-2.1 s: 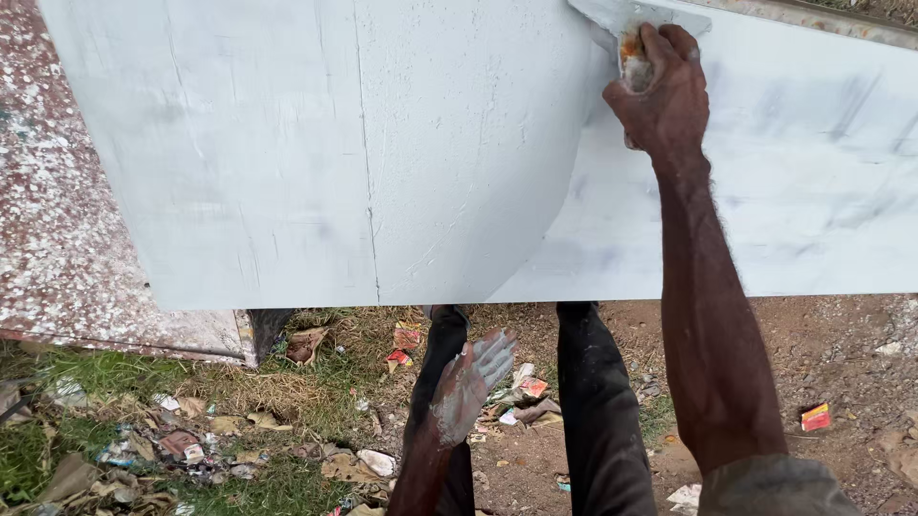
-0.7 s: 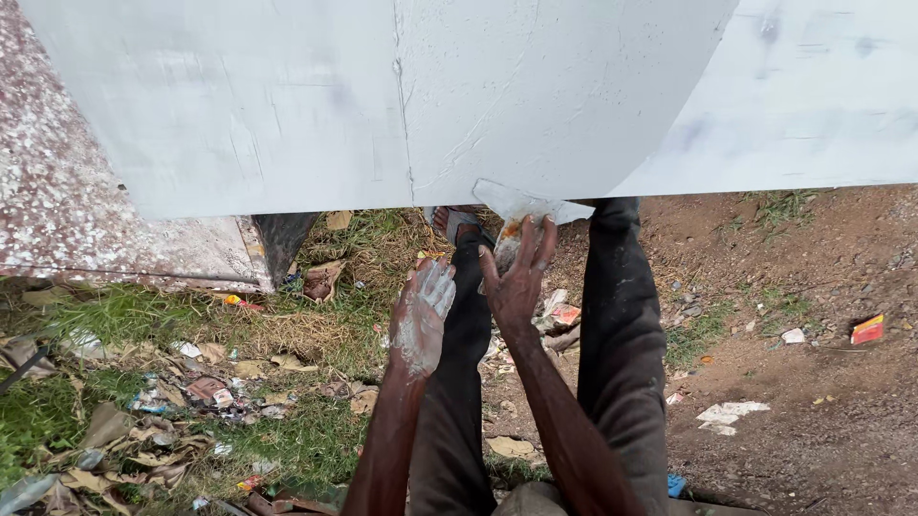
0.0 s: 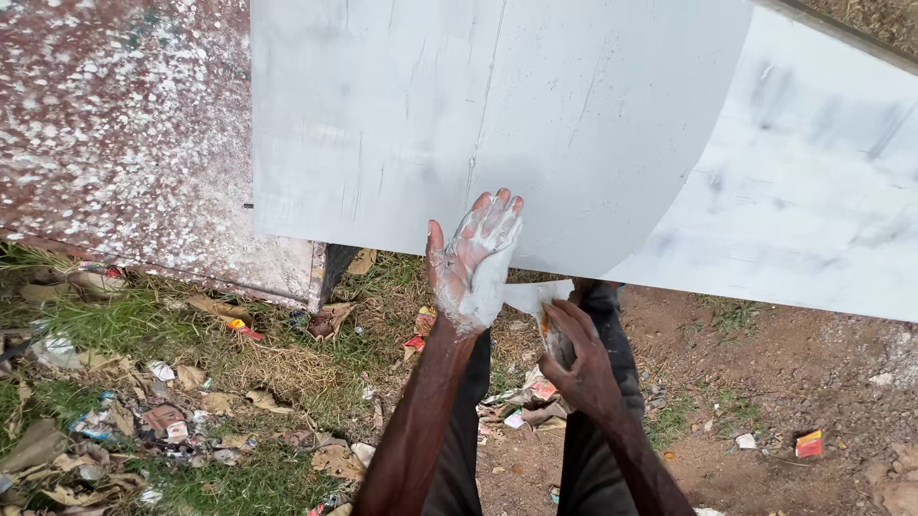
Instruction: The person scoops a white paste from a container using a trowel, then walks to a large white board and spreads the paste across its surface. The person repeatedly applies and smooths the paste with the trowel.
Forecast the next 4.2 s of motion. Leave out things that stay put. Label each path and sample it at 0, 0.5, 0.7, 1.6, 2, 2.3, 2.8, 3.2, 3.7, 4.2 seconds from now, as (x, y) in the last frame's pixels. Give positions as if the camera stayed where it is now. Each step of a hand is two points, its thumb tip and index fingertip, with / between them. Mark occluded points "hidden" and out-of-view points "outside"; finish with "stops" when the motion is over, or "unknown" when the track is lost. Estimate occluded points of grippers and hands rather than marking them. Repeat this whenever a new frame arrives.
wide putty trowel: (551, 315) outside outside (487, 237) (548, 330) (615, 326) (744, 281) (785, 304) (771, 62) (765, 62)
left hand: (427, 223)/(490, 196) (400, 315)/(437, 298) (402, 325)/(441, 309) (380, 340)/(418, 322) (451, 283)/(482, 272) (521, 244)/(584, 226) (665, 203)/(729, 191) (742, 261)/(740, 248) (589, 315)/(596, 305) (602, 315)/(610, 308)
right hand: (544, 356)/(547, 304) (519, 9)/outside (520, 4)/outside (480, 270)/(500, 232) (563, 366)/(548, 319) (618, 384)/(627, 319) (755, 310)/(739, 254) (855, 325)/(754, 296) (747, 99)/(785, 49) (739, 93)/(784, 44)

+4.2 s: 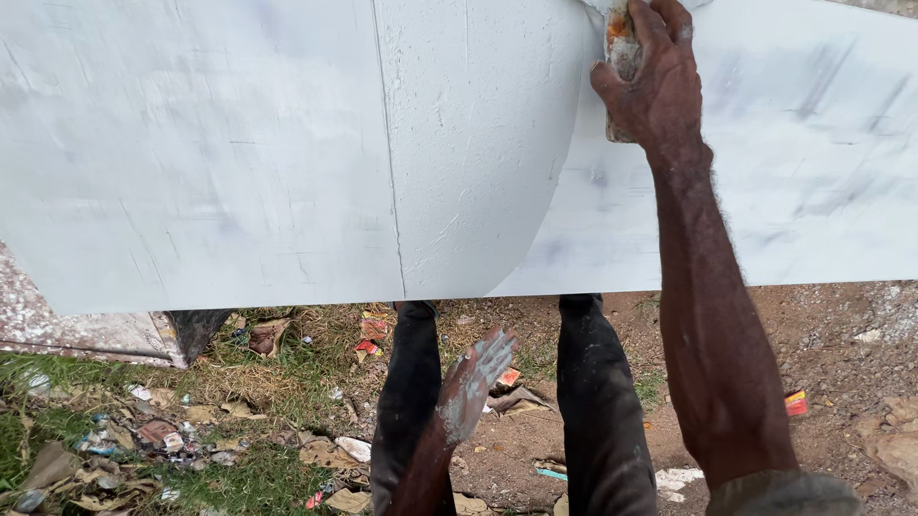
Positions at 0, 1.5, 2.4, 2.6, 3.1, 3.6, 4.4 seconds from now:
wide putty trowel: (622, 32) (503, 365) (422, 10) (423, 13) (441, 231) (526, 408) (748, 354)
left hand: (470, 354)/(498, 334) (320, 307)/(398, 262) (353, 369)/(396, 345) (351, 367)/(395, 344) (339, 388)/(383, 363) (409, 331)/(462, 312) (517, 327)/(660, 251)
right hand: (599, 74)/(642, 5) (500, 404)/(500, 343) (414, 43)/outside (415, 41)/outside (434, 270)/(455, 225) (553, 460)/(526, 391) (749, 418)/(745, 332)

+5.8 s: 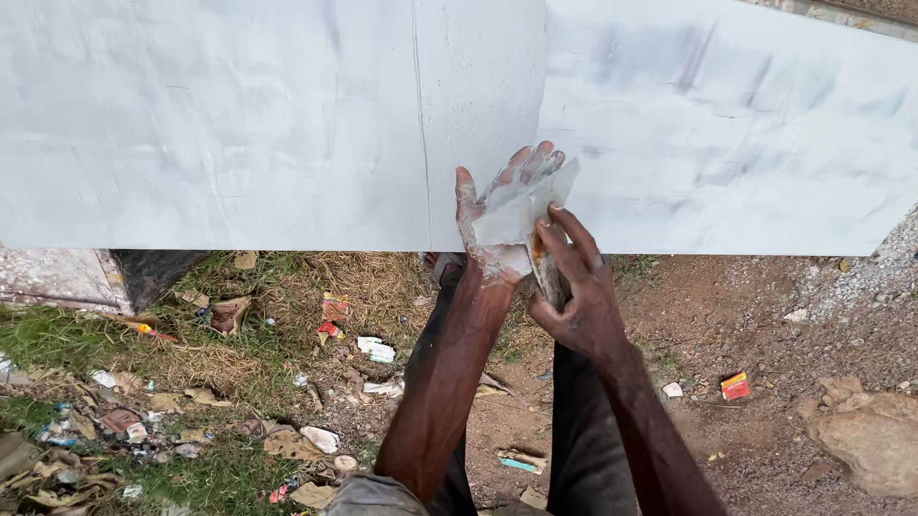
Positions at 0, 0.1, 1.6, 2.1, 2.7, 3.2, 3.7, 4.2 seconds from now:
wide putty trowel: (534, 226) (534, 238) (571, 26) (559, 168) (479, 273) (561, 297) (640, 45) (628, 33)
left hand: (458, 168)/(533, 146) (457, 174)/(525, 147) (427, 273)/(470, 266) (400, 279)/(449, 269) (371, 274)/(416, 256) (533, 199)/(591, 186) (488, 259)/(508, 255) (497, 281)/(517, 279)
right hand: (538, 297)/(542, 226) (543, 306)/(546, 236) (553, 54)/outside (538, 205)/(567, 164) (462, 298)/(485, 267) (600, 298)/(550, 275) (620, 90)/(649, 32) (612, 68)/(639, 8)

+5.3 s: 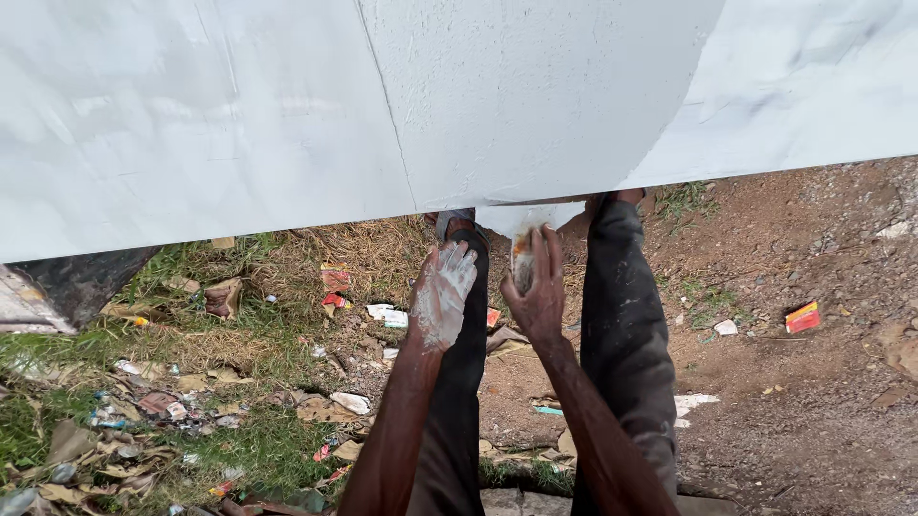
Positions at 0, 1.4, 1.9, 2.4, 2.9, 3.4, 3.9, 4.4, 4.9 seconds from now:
wide putty trowel: (525, 235) outside outside (471, 267) (633, 268) (828, 193) (903, 243) outside outside
left hand: (428, 246)/(454, 237) (352, 288)/(400, 259) (327, 278)/(381, 245) (311, 284)/(355, 248) (479, 160)/(575, 119) (645, 93)/(768, 59) (739, 160)/(732, 152) (609, 214)/(618, 205) (617, 214)/(626, 206)
right hand: (503, 276)/(537, 231) outside outside (470, 312)/(482, 256) (646, 377)/(657, 258) (837, 251)/(825, 152) outside/(873, 231) outside outside

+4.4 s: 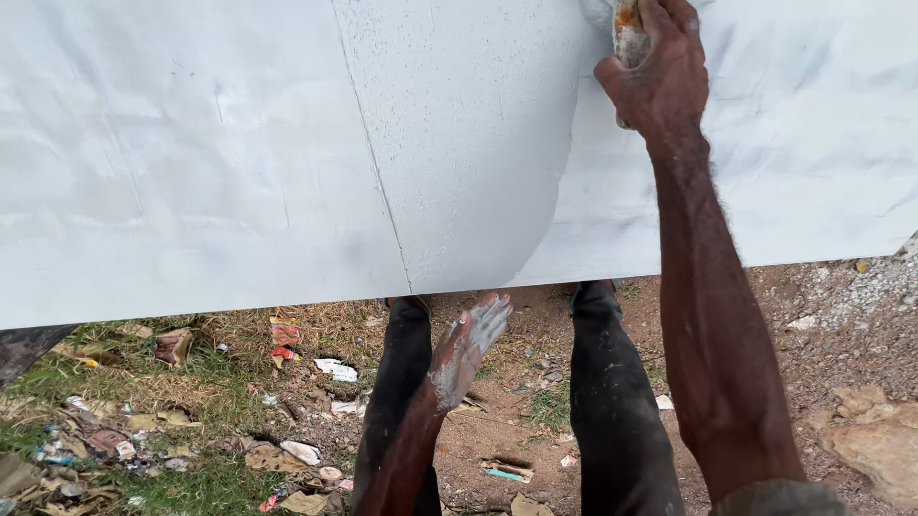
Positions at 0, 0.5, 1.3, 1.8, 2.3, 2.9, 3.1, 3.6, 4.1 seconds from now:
wide putty trowel: (630, 23) (624, 39) (504, 313) (480, 360) (443, 106) (393, 15) (396, 22) (433, 223) (514, 395)
left hand: (465, 316)/(494, 299) (474, 315)/(501, 301) (419, 333)/(437, 323) (416, 289)/(478, 255) (303, 296)/(367, 262) (339, 349)/(387, 327) (332, 346)/(381, 325) (309, 366)/(365, 341) (383, 312)/(443, 292)
right hand: (613, 76)/(645, 4) (603, 75)/(634, 14) (481, 339)/(511, 308) (487, 422)/(488, 358) (436, 161)/(459, 97) (385, 44)/outside (386, 47)/outside (429, 269)/(447, 221) (534, 448)/(511, 371)

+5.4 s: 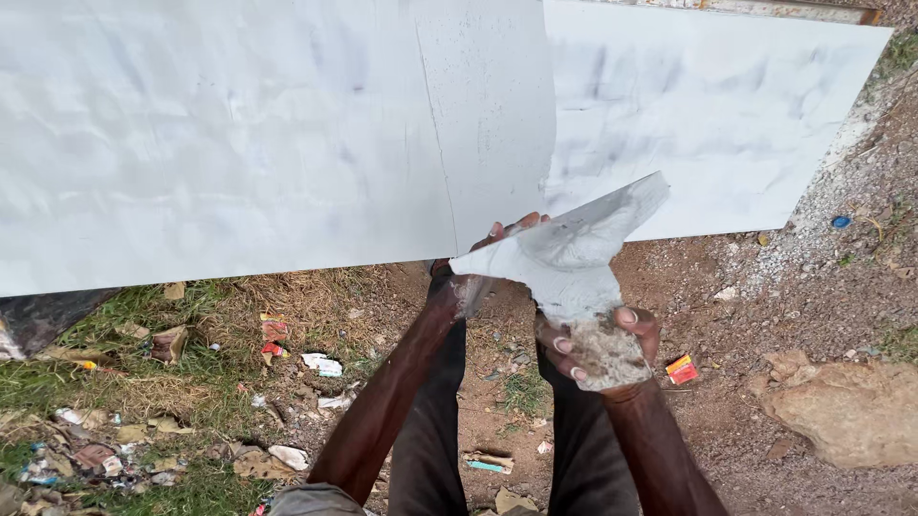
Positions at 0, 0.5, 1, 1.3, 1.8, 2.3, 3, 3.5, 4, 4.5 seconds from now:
wide putty trowel: (577, 278) (588, 53) (580, 61) (582, 108) (545, 254) (536, 291) (487, 100) (464, 51) (470, 62) (489, 276)
left hand: (496, 231)/(527, 219) (442, 273)/(471, 264) (463, 278)/(493, 262) (474, 269)/(500, 259) (460, 293)/(477, 284) (498, 249)/(532, 249) (394, 238)/(432, 219) (396, 275)/(431, 260) (396, 275)/(431, 260) (381, 304)/(415, 285)
right hand: (624, 317)/(550, 285) (583, 78)/(596, 44) (571, 72)/(587, 44) (573, 145)/(590, 98) (527, 279)/(551, 248) (537, 329)/(543, 279) (481, 138)/(499, 93) (456, 67)/(465, 31) (458, 73)/(478, 51) (485, 303)/(496, 274)

